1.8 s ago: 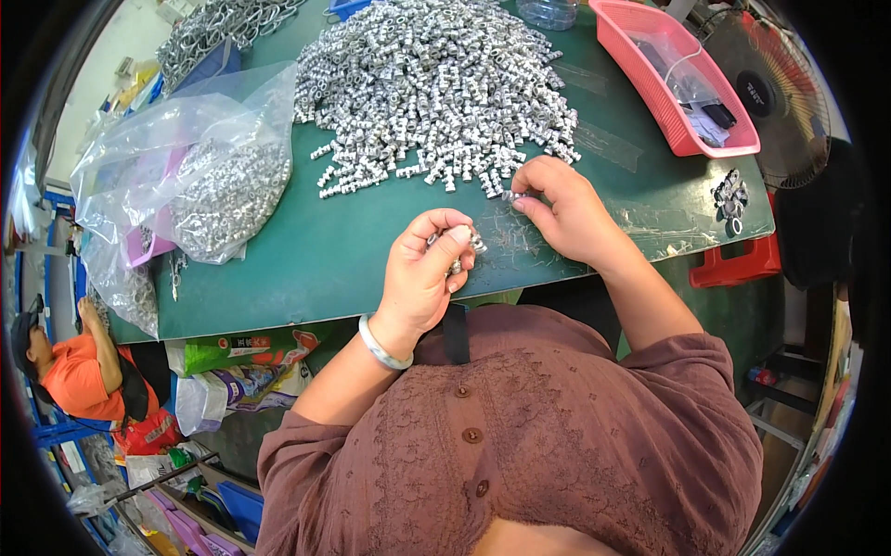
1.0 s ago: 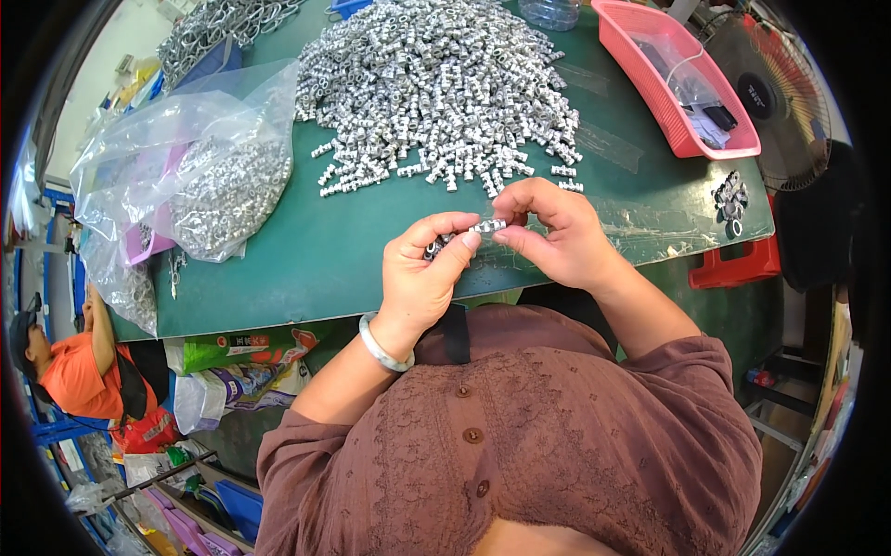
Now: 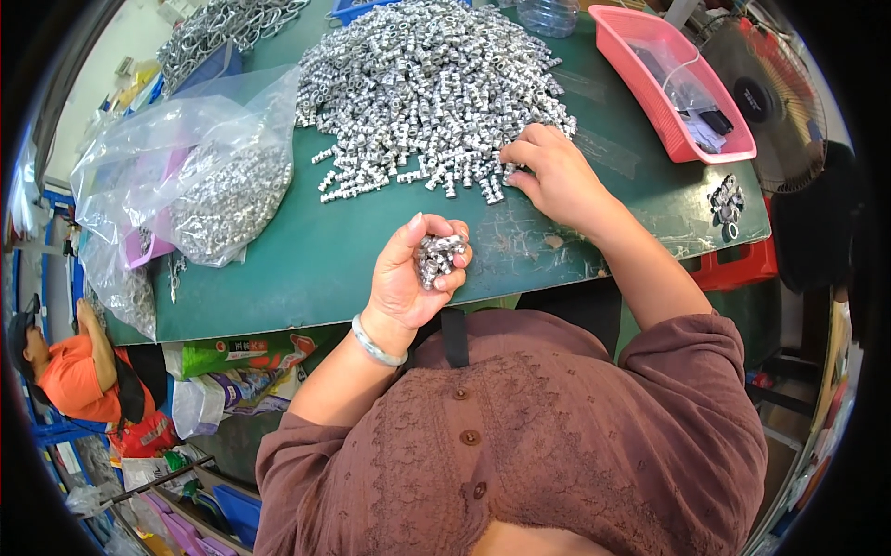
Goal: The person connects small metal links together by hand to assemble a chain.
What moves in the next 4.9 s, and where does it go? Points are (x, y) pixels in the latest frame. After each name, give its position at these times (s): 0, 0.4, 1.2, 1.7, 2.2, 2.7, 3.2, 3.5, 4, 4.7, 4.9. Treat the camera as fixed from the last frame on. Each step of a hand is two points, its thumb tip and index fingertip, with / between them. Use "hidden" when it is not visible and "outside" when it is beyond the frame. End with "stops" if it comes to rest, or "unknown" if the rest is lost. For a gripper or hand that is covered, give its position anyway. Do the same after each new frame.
first handful of small metal links: (439, 257) (430, 254) (435, 249) (430, 258) (421, 243) (423, 264) (390, 267) (377, 266) (385, 268) (388, 270) (391, 272)
small silver metal link: (510, 170) (493, 192) (472, 230) (444, 224) hidden hidden hidden hidden hidden hidden hidden
small silver metal link: hidden hidden hidden (490, 192) (479, 204) (441, 218) (398, 231) (380, 229) hidden hidden hidden
small silver metal link: hidden hidden hidden hidden hidden hidden hidden (439, 181) (385, 235) hidden hidden
left hand: (422, 224)/(437, 230) (426, 221)/(441, 206) (449, 232)/(450, 218) (421, 224)/(429, 224) (439, 219)/(439, 208) (421, 217)/(438, 210) (382, 229)/(401, 221) (369, 226)/(385, 224) (377, 220)/(392, 229) (380, 236)/(394, 231) (384, 235)/(393, 237)
right hand: (515, 176)/(507, 157) (507, 194)/(503, 182) (499, 228)/(495, 208) (503, 201)/(513, 192) (494, 210)/(498, 200) (475, 218)/(473, 202) (447, 206)/(454, 190) (450, 199)/(452, 187) (399, 246)/(392, 230) (444, 206)/(462, 193) (428, 207)/(438, 196)

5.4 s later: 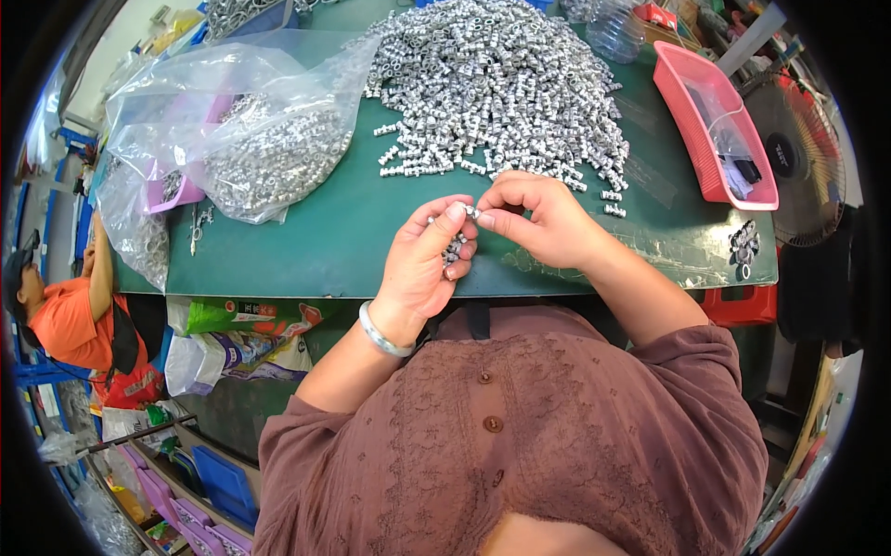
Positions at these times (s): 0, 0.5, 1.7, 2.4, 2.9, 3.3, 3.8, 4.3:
first handful of small metal links: (452, 249) (443, 244) (481, 254) (486, 259) (487, 261) (433, 204) hidden hidden
small silver metal link: (471, 211) (451, 206) hidden hidden hidden hidden hidden hidden
small silver metal link: hidden (530, 206) (486, 212) (491, 220) (488, 222) (511, 206) (539, 185) (536, 195)
left hand: (451, 205)/(462, 200) (432, 194)/(455, 199) (477, 203)/(503, 216) (490, 209)/(515, 222) (497, 215)/(514, 230) (427, 152)/(441, 174) (242, 92)/(226, 91) (503, 212)/(506, 176)
right hand: (487, 218)/(485, 215) (537, 215)/(544, 203) (497, 221)/(496, 206) (502, 230)/(499, 216) unknown

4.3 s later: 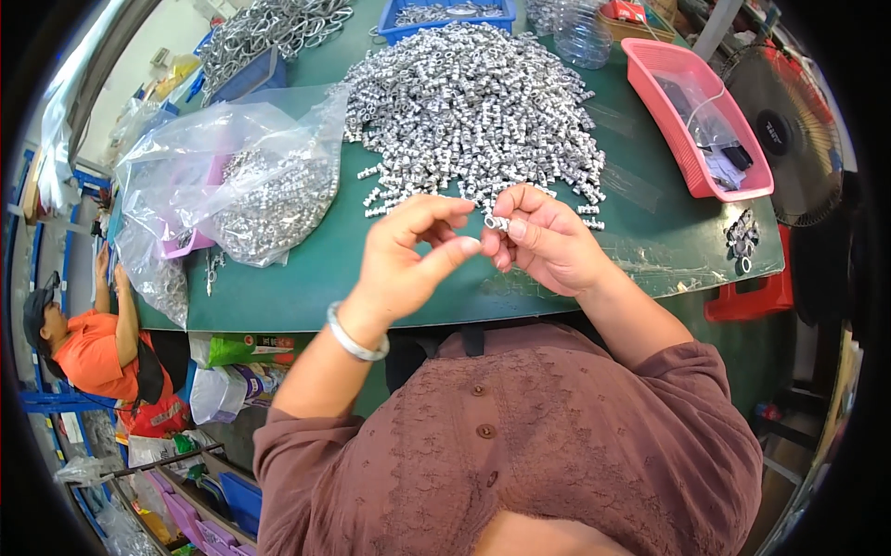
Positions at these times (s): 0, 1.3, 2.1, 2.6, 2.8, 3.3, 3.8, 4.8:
small silver metal link: (497, 222) (462, 245) hidden hidden hidden hidden hidden hidden
small silver metal link: hidden (517, 216) (495, 231) (496, 235) hidden hidden hidden hidden
small silver metal link: hidden hidden hidden (537, 217) (498, 238) (493, 238) (487, 241) hidden
small silver metal link: hidden hidden hidden hidden hidden hidden (533, 211) (515, 235)
left hand: (468, 242)/(467, 208) (458, 231)/(465, 229) (483, 236)/(490, 236) (483, 241)/(490, 237) (491, 250)/(490, 241) (481, 239)/(492, 228) (471, 234)/(490, 226) (502, 246)/(503, 233)
right hand: (516, 221)/(503, 214) (538, 221)/(531, 202) (523, 232)/(524, 215) (537, 225)/(535, 208) (527, 239)/(522, 223) (523, 244)/(521, 229) (546, 218)/(542, 206) (533, 239)/(532, 223)

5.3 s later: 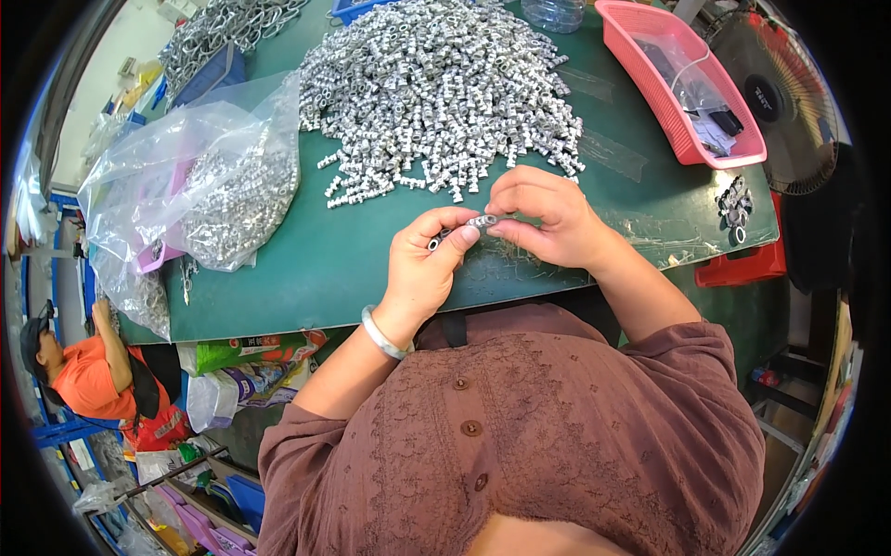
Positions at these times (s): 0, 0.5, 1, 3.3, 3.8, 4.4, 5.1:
second handful of small metal links: (437, 240) (452, 250) (465, 250) (443, 251) (450, 254) (462, 263) (452, 265)
small silver metal link: (482, 221) (453, 227) hidden hidden hidden hidden hidden
small silver metal link: hidden (496, 201) (478, 214) (493, 234) (501, 245) (497, 245) (470, 232)
left hand: (473, 230)/(475, 218) (448, 228)/(450, 216) (463, 218)/(474, 221) (479, 234)/(482, 233) (489, 244)/(491, 242) (493, 253)/(489, 244) (453, 230)/(467, 235)
right hand: (501, 227)/(499, 213) (508, 202)/(508, 191) (499, 219)/(504, 211) (500, 219)/(496, 223) (504, 234)/(503, 236) (507, 232)/(502, 235) (529, 201)/(509, 196)

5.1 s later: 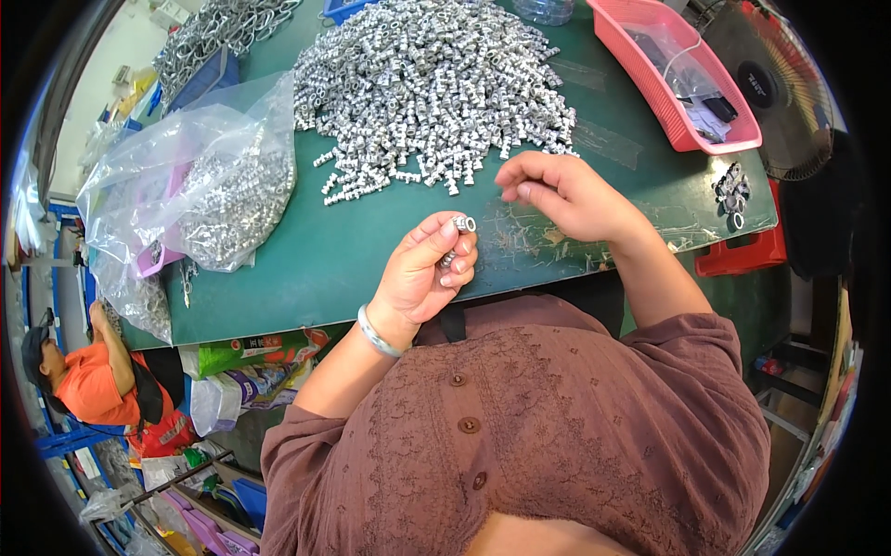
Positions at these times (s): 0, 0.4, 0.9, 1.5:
second handful of small metal links: (448, 257) (452, 248) (446, 239) (456, 250)
small silver metal link: hidden (519, 183) (495, 215) (470, 218)
left hand: (448, 222)/(463, 226) (443, 219)/(459, 219) (481, 222)/(483, 208) (452, 208)/(472, 210)
right hand: (523, 191)/(503, 187) (540, 185)/(533, 173) (517, 215)/(513, 210) (565, 187)/(557, 167)

